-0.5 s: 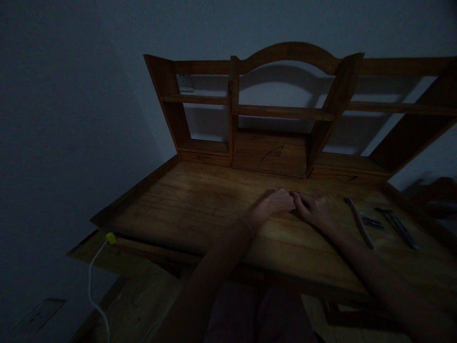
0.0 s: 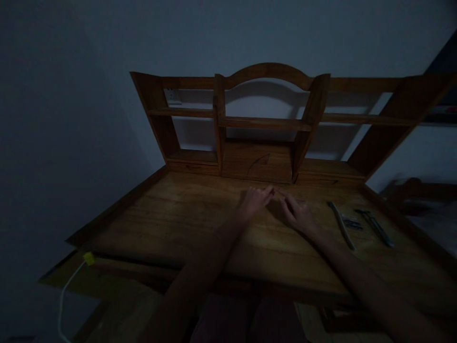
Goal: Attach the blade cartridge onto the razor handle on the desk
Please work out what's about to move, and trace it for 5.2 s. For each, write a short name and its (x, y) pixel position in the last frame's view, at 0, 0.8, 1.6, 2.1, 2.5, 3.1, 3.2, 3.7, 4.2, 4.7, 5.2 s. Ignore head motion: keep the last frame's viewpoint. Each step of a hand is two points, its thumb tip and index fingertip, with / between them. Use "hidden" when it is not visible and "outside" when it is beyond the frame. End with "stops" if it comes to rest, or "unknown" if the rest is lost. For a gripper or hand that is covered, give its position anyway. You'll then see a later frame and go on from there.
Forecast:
black and silver razor handle: (378, 230) (378, 230) (378, 230) (378, 230) (362, 223) (269, 210) (267, 208) (268, 211) (268, 211) (268, 207) (272, 196)
razor blade cartridge: (363, 212) (363, 212) (363, 212) (363, 212) (353, 210) (263, 197) (260, 197) (261, 196) (261, 196) (261, 196) (262, 187)
white toothbrush: (341, 224) (341, 224) (341, 224) (341, 224) (340, 225) (253, 209) stops
small blister pack: (352, 223) (352, 223) (352, 223) (352, 223) (350, 223) (260, 211) stops
left hand: (272, 195)/(271, 191) (267, 187)/(263, 190) (272, 198)/(272, 196) (269, 193)/(268, 194) (267, 190)/(265, 193) (251, 178)/(249, 184) (243, 176)/(242, 181) (243, 185)/(242, 191) (249, 188)/(250, 193) (251, 188)/(249, 194) (251, 184)/(252, 178)
right hand: (282, 203)/(278, 191) (283, 203)/(277, 194) (293, 196)/(290, 194) (373, 222)/(379, 223) (349, 221)/(354, 223) (272, 215)/(268, 207) (269, 206)/(267, 202) (297, 189)/(291, 197) (293, 191)/(288, 200) (268, 205)/(269, 202) (274, 203)/(273, 200)

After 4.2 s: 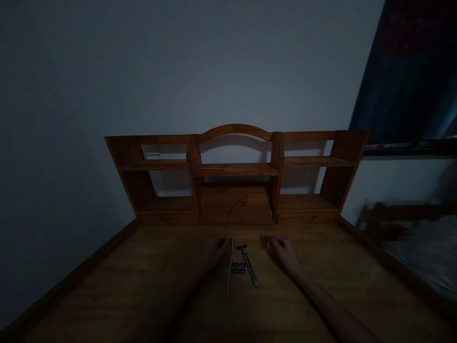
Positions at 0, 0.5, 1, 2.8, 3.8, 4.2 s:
black and silver razor handle: (250, 268) (249, 262) (251, 249) (260, 255) (261, 256) (260, 252)
razor blade cartridge: (241, 247) (242, 246) (241, 237) (244, 251) (243, 249) (230, 241)
left hand: (228, 239)/(230, 243) (229, 239)/(229, 246) (228, 236)/(230, 228) (243, 251)/(248, 245) (242, 249)/(248, 243) (230, 239)/(233, 235)
right hand: (272, 238)/(270, 249) (249, 261)/(250, 254) (254, 258)/(253, 253) (252, 257)/(254, 264) (252, 256)/(258, 267) (257, 251)/(263, 265)

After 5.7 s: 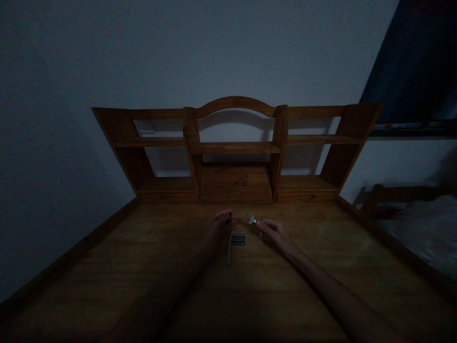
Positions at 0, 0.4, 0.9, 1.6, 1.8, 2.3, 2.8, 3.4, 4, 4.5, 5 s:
black and silver razor handle: (261, 225) (264, 220) (267, 214) (267, 215) (268, 215) (269, 215) (267, 216) (265, 218) stops
razor blade cartridge: (230, 218) (230, 219) (231, 222) (245, 230) stops
white toothbrush: (230, 243) (230, 243) (230, 243) (230, 243) (230, 242) (231, 223) (249, 231) (234, 212) (239, 216) (244, 214) (244, 216)
left hand: (229, 215)/(232, 212) (227, 217)/(227, 215) (234, 221)/(234, 216) (240, 225)/(243, 216) (236, 226)/(234, 224) (233, 222)/(230, 227) (252, 244)/(253, 229) (235, 218)/(236, 221) (243, 221)/(243, 221) (241, 220)/(246, 206) (243, 222)/(247, 210)
right hand: (259, 224)/(261, 235) (263, 219)/(264, 231) (264, 216)/(266, 220) stops

